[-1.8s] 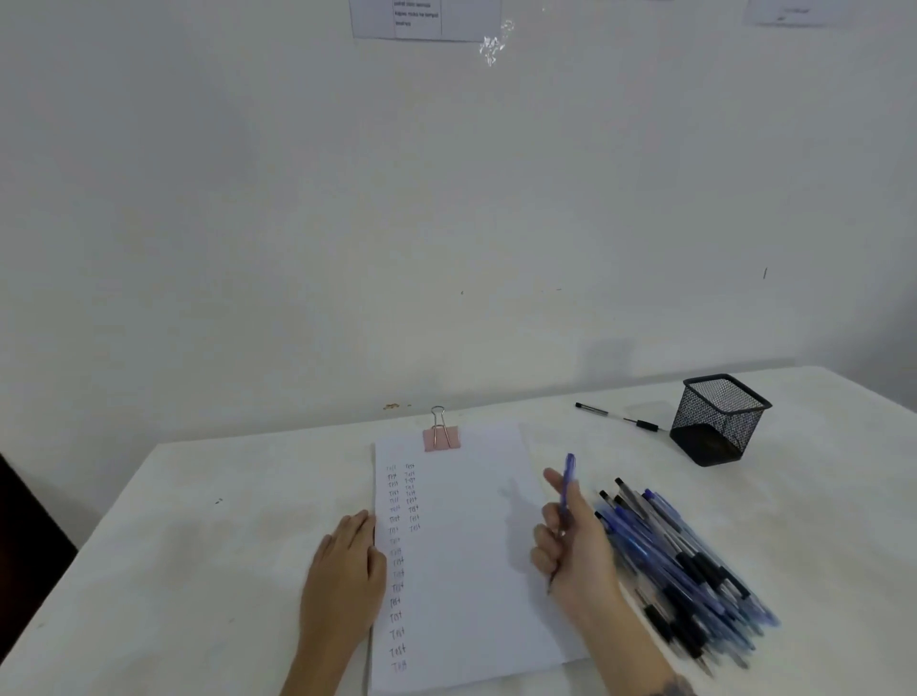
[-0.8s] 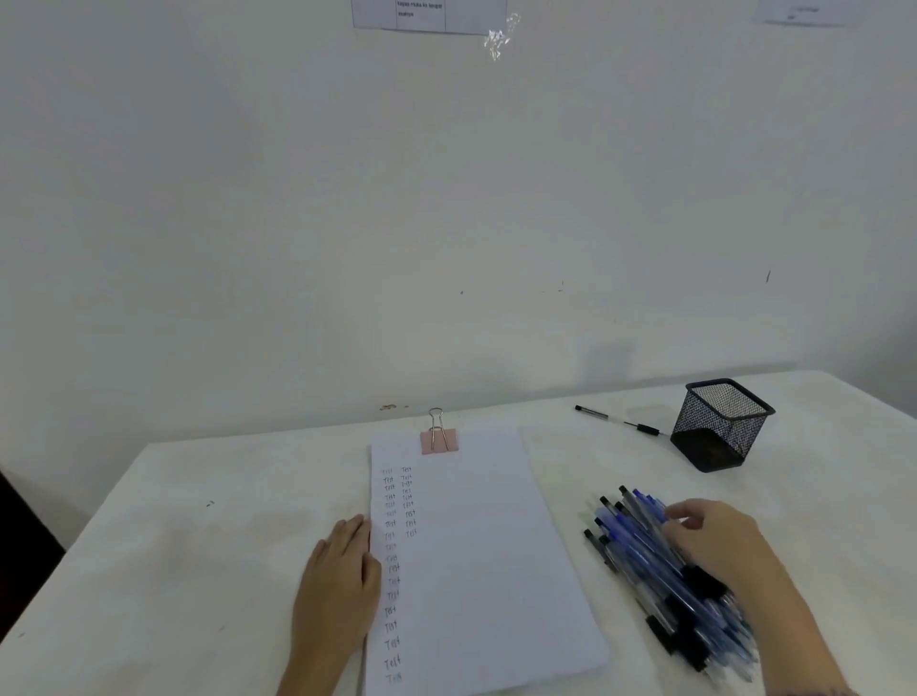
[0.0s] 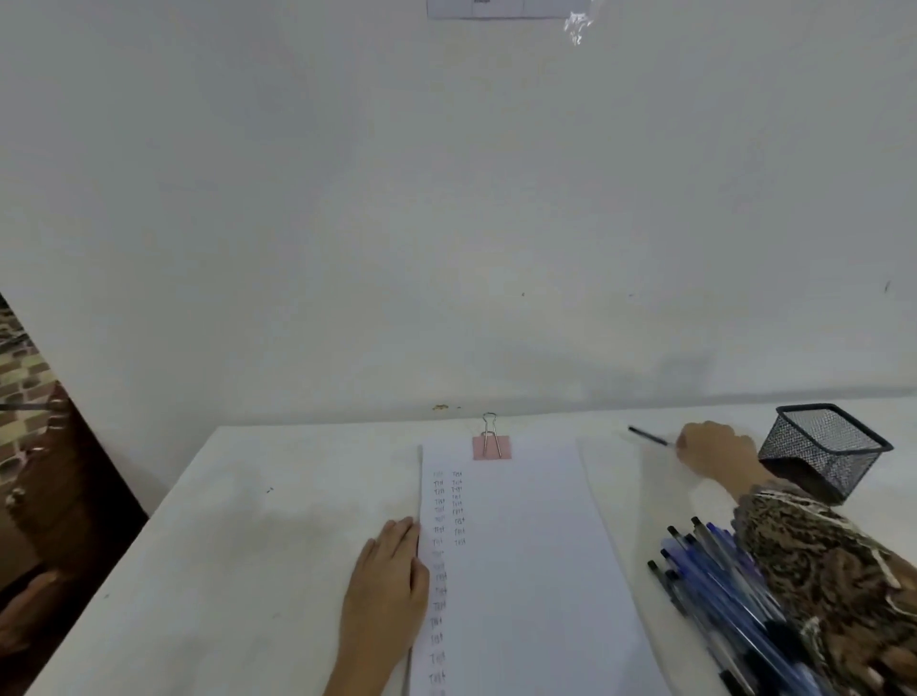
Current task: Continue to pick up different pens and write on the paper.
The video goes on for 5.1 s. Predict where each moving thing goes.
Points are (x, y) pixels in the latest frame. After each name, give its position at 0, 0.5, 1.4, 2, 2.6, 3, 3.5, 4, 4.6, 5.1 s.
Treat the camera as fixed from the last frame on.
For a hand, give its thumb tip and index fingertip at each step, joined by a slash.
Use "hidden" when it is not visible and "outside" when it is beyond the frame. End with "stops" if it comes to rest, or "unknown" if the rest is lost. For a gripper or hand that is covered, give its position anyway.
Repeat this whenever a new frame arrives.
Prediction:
clear pen with black grip: (673, 445) (560, 449) (511, 500) (520, 520) (506, 520) (486, 516) (487, 517) (487, 513) (537, 522) (534, 526)
left hand: (412, 558)/(413, 510) (411, 551)/(412, 506) (405, 562)/(412, 508) (415, 567)/(423, 552) (405, 564)/(410, 506) (409, 556)/(410, 510) (408, 560)/(412, 511) (408, 564)/(412, 516) stops
right hand: (688, 434)/(694, 438) (512, 443)/(537, 442) (538, 471)/(518, 479) (585, 478)/(536, 456) (472, 522)/(497, 523) (464, 529)/(487, 532) (467, 526)/(489, 531) (473, 524)/(491, 529) (575, 479)/(538, 507) (555, 493)/(538, 487)

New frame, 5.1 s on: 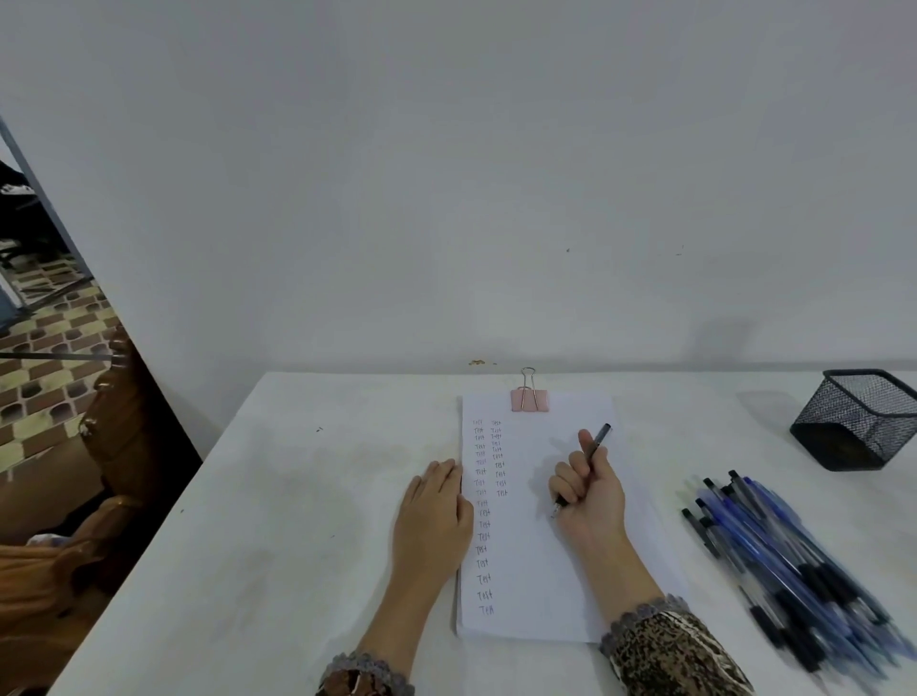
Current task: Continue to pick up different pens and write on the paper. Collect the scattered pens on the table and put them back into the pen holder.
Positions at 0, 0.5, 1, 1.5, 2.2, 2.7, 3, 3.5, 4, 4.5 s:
clear pen with black grip: (582, 465) (581, 466) (584, 464) (582, 465) (760, 472) (786, 527) hidden hidden hidden hidden
large bunch of blue and black pens: (808, 561) (808, 561) (808, 561) (808, 561) (808, 561) (808, 561) (808, 561) (808, 561) (868, 569) (886, 569)
small bunch of blue and black pens: (759, 583) (759, 583) (759, 583) (759, 583) (759, 583) (759, 583) (759, 583) (759, 583) (759, 583) (775, 572)
left hand: (458, 490)/(458, 460) (456, 488)/(457, 454) (457, 489)/(458, 456) (457, 487)/(458, 453) (461, 498)/(459, 479) (456, 487)/(457, 455) (457, 499)/(459, 478) (453, 501)/(460, 468) (657, 575)/(688, 523) (804, 579)/(761, 504)
right hand: (596, 442)/(579, 435) (594, 447)/(580, 443) (595, 447)/(582, 443) (594, 443)/(579, 435) (754, 478)/(753, 468) (782, 527)/(789, 533) (794, 525)/(783, 520) (770, 529)/(793, 497) (773, 548)/(797, 547) (765, 545)/(794, 530)

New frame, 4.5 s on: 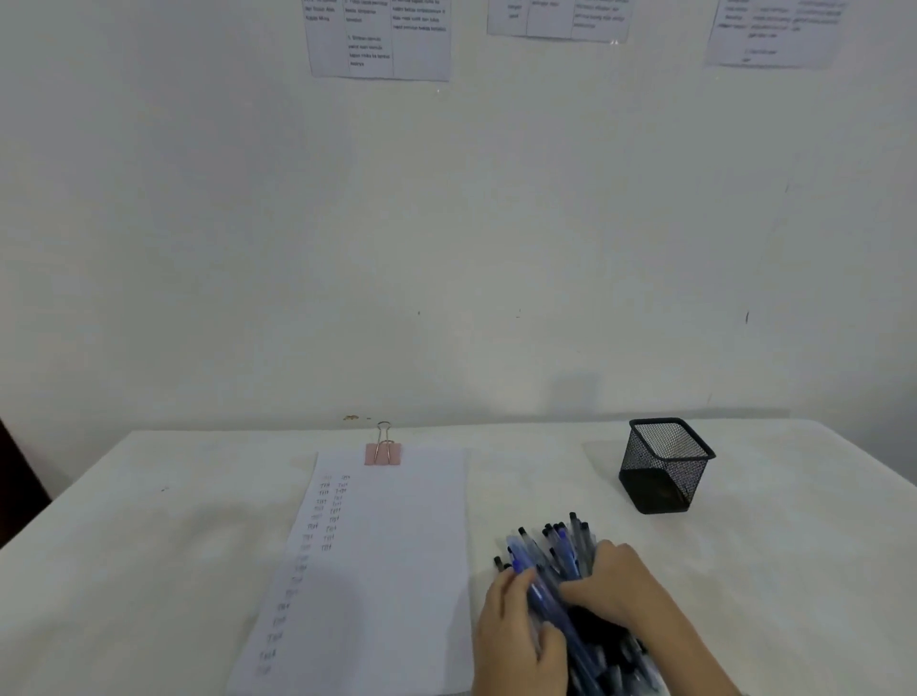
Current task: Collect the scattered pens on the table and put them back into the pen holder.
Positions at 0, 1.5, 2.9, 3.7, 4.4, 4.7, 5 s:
large bunch of blue and black pens: (595, 603) (620, 617) (623, 604) (641, 602) (619, 552) (613, 565) (619, 562)
small bunch of blue and black pens: (547, 614) (550, 628) (548, 620) (531, 580) (537, 551) stops
left hand: (548, 618)/(537, 547) (554, 602)/(527, 538) (584, 597)/(510, 533) (551, 607)/(514, 540) (571, 551)/(552, 508) (574, 556)/(554, 512) (579, 552)/(566, 536)
right hand: (554, 589)/(587, 573) (574, 582)/(594, 578) (591, 590)/(605, 556) (595, 593)/(599, 567) (575, 551)/(584, 516) (572, 564)/(579, 530) (573, 552)/(585, 520)

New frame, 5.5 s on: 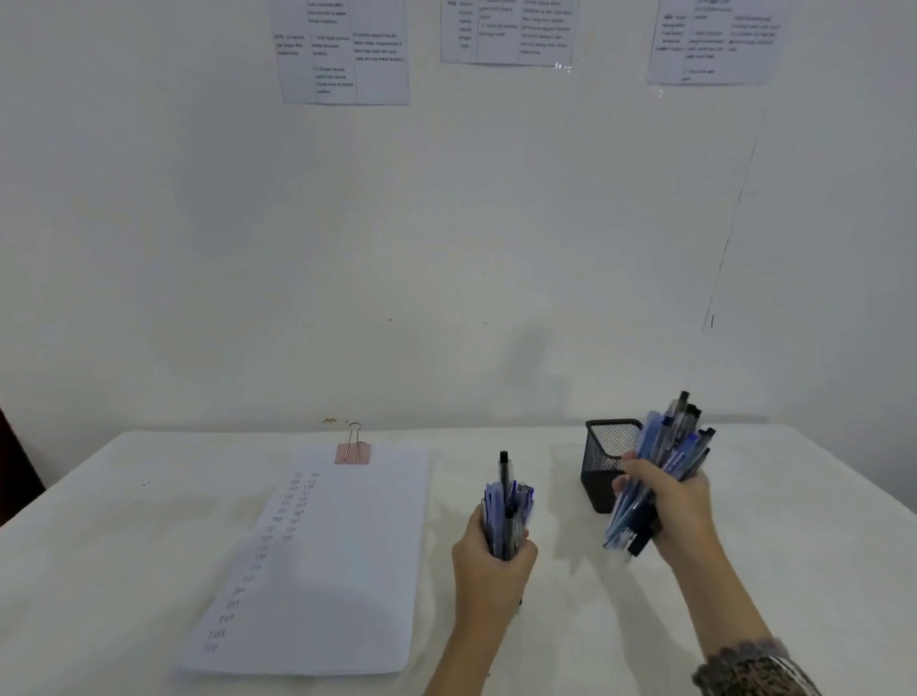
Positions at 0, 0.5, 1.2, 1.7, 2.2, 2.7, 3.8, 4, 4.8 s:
large bunch of blue and black pens: (659, 474) (692, 360) (635, 395) (630, 422) (520, 490) stops
small bunch of blue and black pens: (506, 534) (511, 521) (526, 521) (531, 518) (530, 516) (513, 513) (498, 422) (497, 431) (466, 423)
black mesh pen holder: (613, 465) (613, 465) (613, 465) (613, 465) (613, 465) (608, 470) (510, 527) stops
left hand: (524, 541)/(523, 522) (528, 533)/(523, 524) (544, 530)/(538, 515) (548, 529)/(544, 517) (548, 527)/(541, 518) (532, 523)/(525, 518) (518, 424)/(512, 420) (518, 432)/(511, 431) (495, 429)/(487, 427)
right hand: (622, 461)/(633, 451) (659, 365)/(689, 348) (602, 409)/(631, 382) (603, 403)/(631, 374) (653, 390)/(650, 370) (614, 490)/(597, 444) (509, 535)/(499, 478) stops

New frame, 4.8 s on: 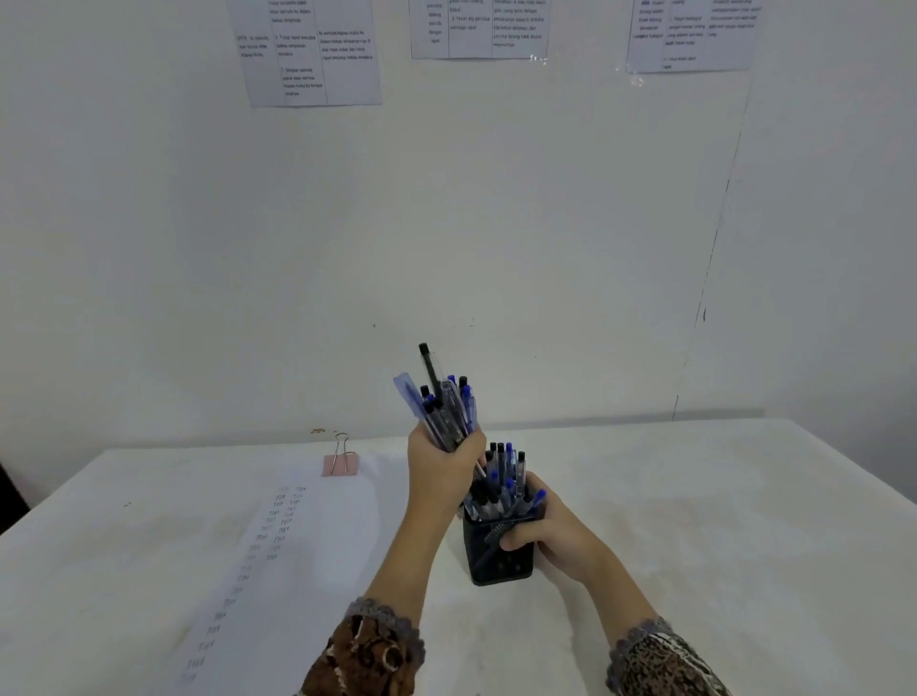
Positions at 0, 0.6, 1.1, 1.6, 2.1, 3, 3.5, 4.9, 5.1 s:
small bunch of blue and black pens: (450, 432) (427, 424) (462, 420) (497, 451) (479, 464) (489, 480) (493, 492) hidden hidden
left hand: (479, 438)/(472, 436) (458, 438)/(462, 415) (486, 434)/(492, 416) (511, 459)/(509, 448) (501, 460)/(472, 446) (505, 448)/(496, 423) (497, 434)/(522, 435) (459, 447)/(459, 417) (473, 463)/(477, 424)
right hand: (499, 553)/(487, 488) (497, 554)/(488, 488) (493, 551)/(485, 486) (494, 551)/(488, 488) (495, 552)/(488, 485) (493, 550)/(486, 483) (493, 551)/(487, 489) (473, 451)/(479, 405) (494, 468)/(489, 422)

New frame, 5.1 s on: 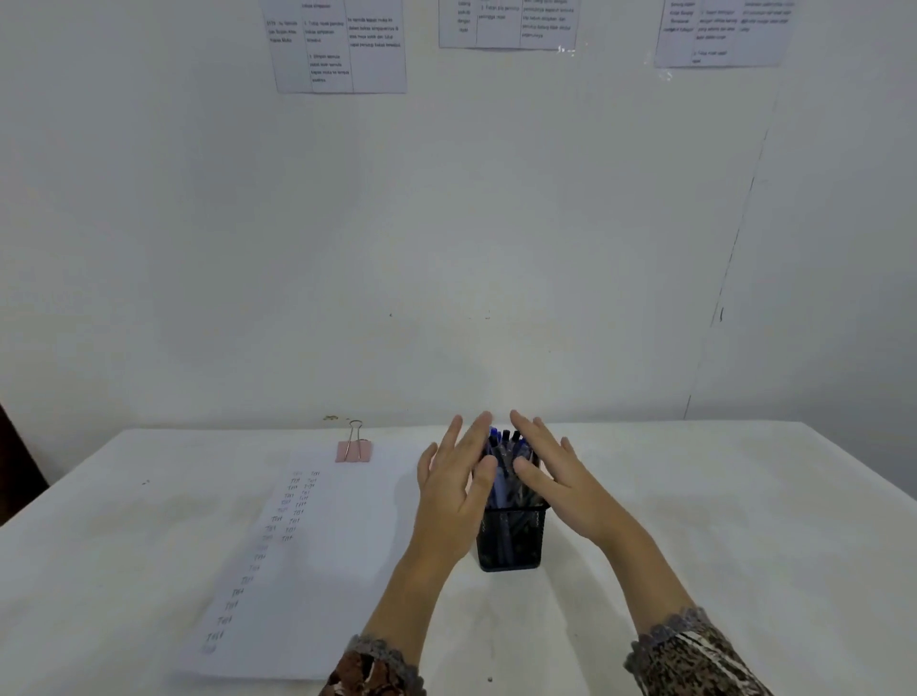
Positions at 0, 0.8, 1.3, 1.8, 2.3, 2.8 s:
left hand: (491, 452)/(494, 414) (489, 423)/(491, 415) (477, 435)/(497, 422) (503, 428)/(508, 409) (484, 480)/(508, 473) (468, 472)/(492, 464)
right hand: (511, 458)/(506, 413) (517, 429)/(516, 441) (518, 443)/(516, 446) (518, 433)/(505, 401) (549, 479)/(503, 470) (525, 475)/(488, 472)

